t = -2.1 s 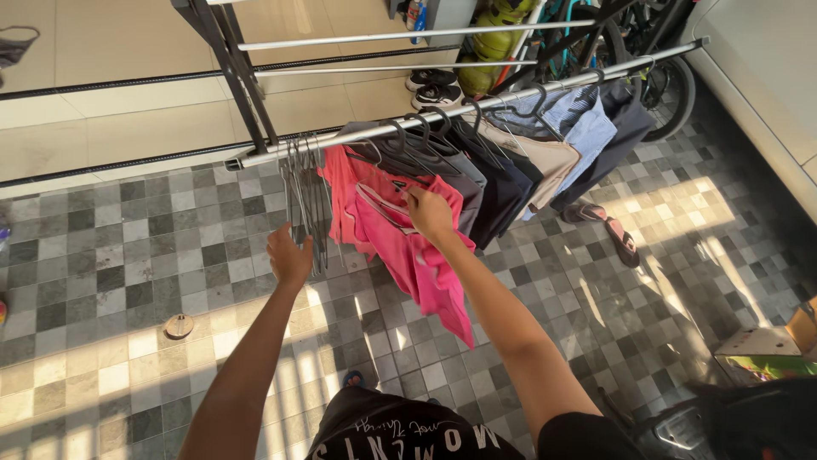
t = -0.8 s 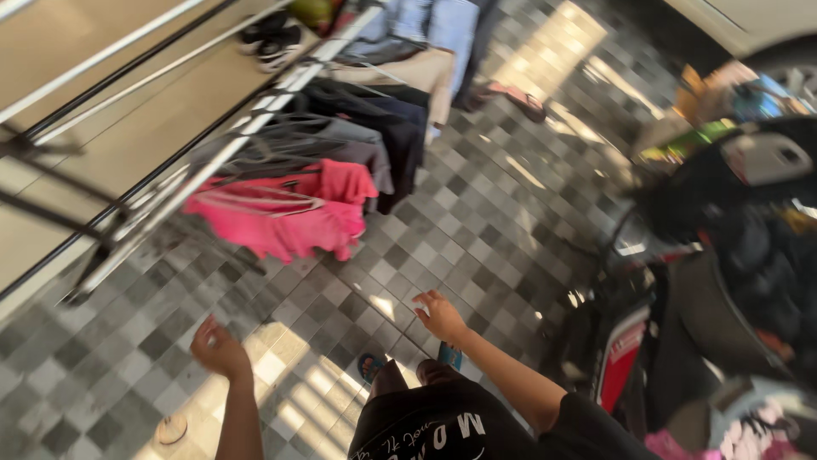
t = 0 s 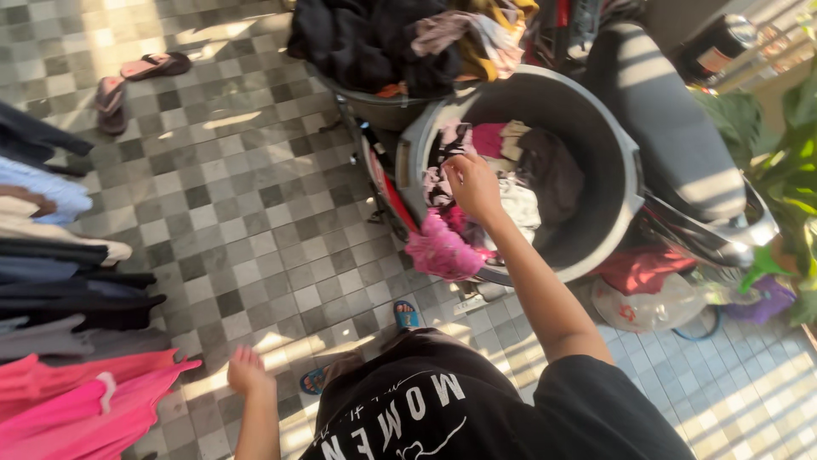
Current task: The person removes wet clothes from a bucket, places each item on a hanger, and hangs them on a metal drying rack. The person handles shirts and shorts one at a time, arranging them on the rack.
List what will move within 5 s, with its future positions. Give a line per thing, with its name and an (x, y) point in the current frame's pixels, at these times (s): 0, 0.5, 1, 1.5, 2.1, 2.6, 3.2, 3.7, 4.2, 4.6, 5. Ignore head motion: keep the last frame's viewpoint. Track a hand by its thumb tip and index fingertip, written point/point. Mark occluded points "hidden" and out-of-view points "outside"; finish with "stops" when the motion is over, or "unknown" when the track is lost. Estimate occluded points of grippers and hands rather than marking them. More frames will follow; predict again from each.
dark gray T-shirt: (551, 172) (551, 172) (525, 141) (598, 54) (556, 21) outside (578, 95) (324, 227) (144, 244) (255, 417) outside
light gray garment: (516, 204) (483, 206) (479, 128) (491, 136) (504, 169) stops
left hand: (229, 342)/(236, 335) (464, 183)/(458, 165) (436, 99)/(445, 82) (478, 116)/(465, 61) (464, 1)/(464, 6) (484, 28)/(484, 7) (374, 148)/(356, 112) (115, 198)/(73, 194) outside (169, 417)/(152, 413) outside
right hand: (447, 171)/(448, 168) (454, 176)/(469, 144) (512, 171)/(546, 138) (635, 33)/(600, 45) (608, 42)/(587, 41) (493, 105)/(486, 88) (462, 23)/(442, 14) unknown

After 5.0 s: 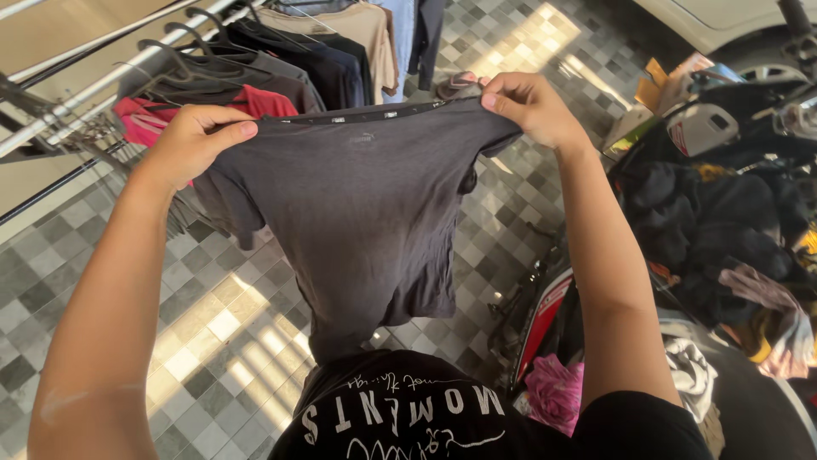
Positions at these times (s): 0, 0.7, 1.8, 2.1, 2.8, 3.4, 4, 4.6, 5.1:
dark gray T-shirt: (364, 204) (318, 179) (257, 251) (261, 230) (268, 229) (268, 213) (290, 230) (285, 213) (252, 213)
wire hanger: hidden hidden (184, 157) (218, 110) (369, 140) (396, 145) (342, 178) (342, 180) (304, 163)
left hand: (255, 134)/(258, 130) (260, 201)/(261, 186) (285, 245)/(285, 252) (282, 249)/(279, 245) (285, 210)/(285, 211) (290, 199)/(282, 199) (306, 205)/(301, 196) (293, 187)/(287, 187) (265, 178)/(260, 182)
right hand: (482, 101)/(483, 107) (388, 112)/(390, 113) (194, 147)/(197, 146) (233, 131)/(241, 131) (352, 132)/(368, 131) (398, 108)/(416, 132) (323, 183)/(327, 182) (338, 160)/(348, 166) (282, 192)/(289, 189)

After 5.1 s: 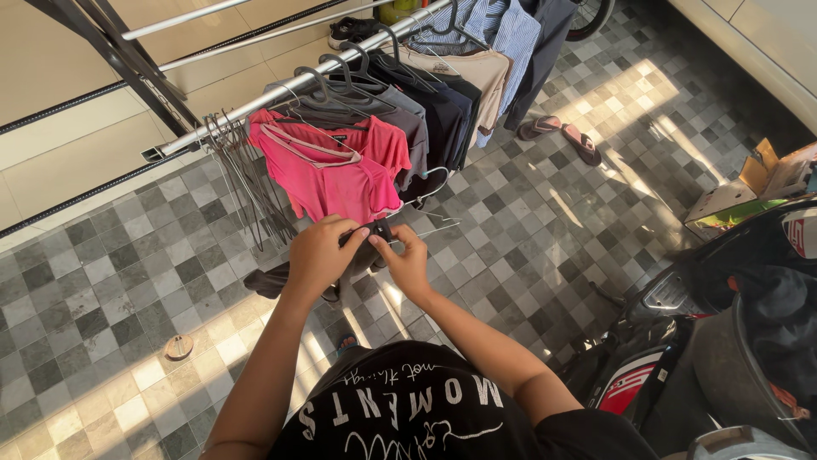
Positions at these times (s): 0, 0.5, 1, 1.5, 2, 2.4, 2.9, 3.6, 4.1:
dark gray T-shirt: (342, 258) (344, 262) (356, 253) (354, 263) (359, 269) (350, 254) (362, 268) (396, 228) (402, 218)
wire hanger: (402, 217) (358, 181) (353, 198) (322, 171) (286, 207) (278, 205) (283, 207) (416, 158) (431, 150)
left hand: (366, 231)/(358, 232) (310, 212)/(301, 214) (268, 230)/(262, 229) (243, 196)/(240, 198) (227, 221)/(224, 221) (209, 221)/(206, 220) (236, 218)/(233, 218) (282, 204)/(275, 191) (264, 224)/(262, 217)
right hand: (372, 238)/(378, 235) (405, 265)/(415, 269) (520, 206)/(510, 210) (515, 215)/(509, 256) (457, 221)/(458, 236) (460, 222)/(451, 216) (454, 221)/(439, 215) (449, 172)/(442, 172) (450, 166)/(444, 162)

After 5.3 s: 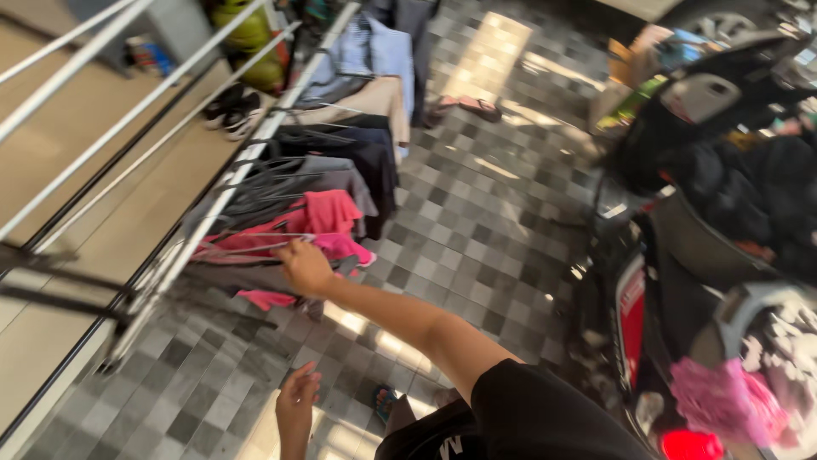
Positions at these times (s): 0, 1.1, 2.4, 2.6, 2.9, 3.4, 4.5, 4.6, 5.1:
dark gray T-shirt: (243, 275) (285, 280) stops
wire hanger: (262, 243) (226, 252) hidden hidden hidden hidden hidden hidden hidden
left hand: (315, 377)/(315, 362) (261, 331)/(250, 333) (284, 368)/(264, 361) (395, 277)/(389, 267) (691, 262)/(701, 255) (686, 318)/(678, 273) outside outside (809, 155)/(791, 131)
right hand: (286, 272)/(276, 255) (430, 337)/(427, 341) (516, 284)/(510, 282) (637, 283)/(629, 279) outside/(813, 351) (748, 358)/(757, 373) outside outside outside

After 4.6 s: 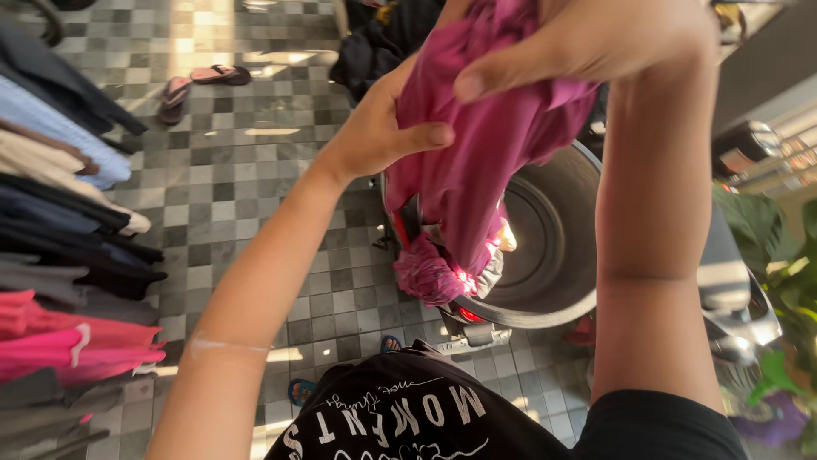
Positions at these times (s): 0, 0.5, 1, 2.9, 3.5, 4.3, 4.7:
magenta T-shirt: (485, 121) (212, 201) (210, 161) (14, 294) outside outside outside
left hand: (451, 143)/(460, 47) (207, 120)/(182, 96) outside (123, 438)/(117, 433) outside outside outside
right hand: (473, 75)/(479, 45) (405, 41)/(399, 15) outside (231, 265)/(229, 258) (111, 286)/(130, 291) outside outside

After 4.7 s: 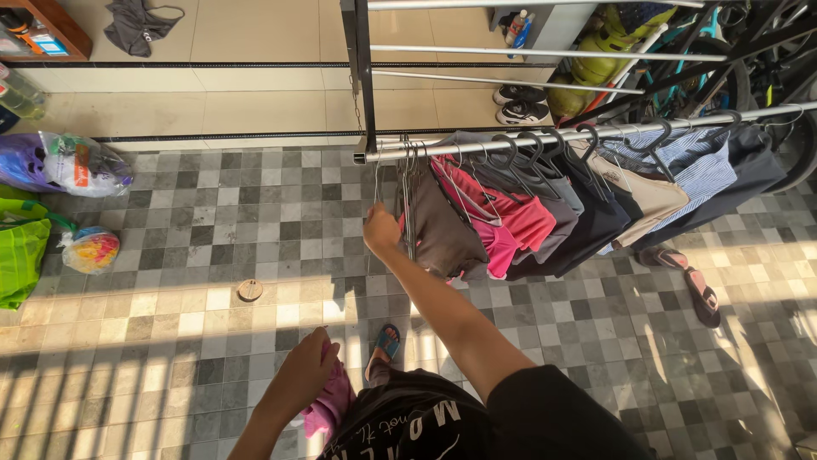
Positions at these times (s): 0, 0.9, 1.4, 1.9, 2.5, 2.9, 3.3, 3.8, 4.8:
magenta T-shirt: (327, 399) (433, 341) (472, 371) (521, 396) (550, 443) (549, 455) (572, 417) (578, 433) (510, 324)
wire hanger: (378, 194) (612, 370) outside outside outside outside outside (683, 420) (614, 305)
left hand: (335, 347)/(323, 360) (460, 330)/(452, 317) (491, 341)/(492, 328) (553, 355)/(544, 351) (586, 393)/(573, 385) (614, 412)/(602, 400) (617, 369)/(609, 361) (653, 402)/(645, 385) (598, 303)/(582, 286)
right hand: (371, 209)/(374, 213) (603, 351)/(606, 338) (719, 440)/(724, 452) outside outside (749, 450)/(751, 457) outside (682, 401)/(691, 413) (542, 320)/(570, 317)

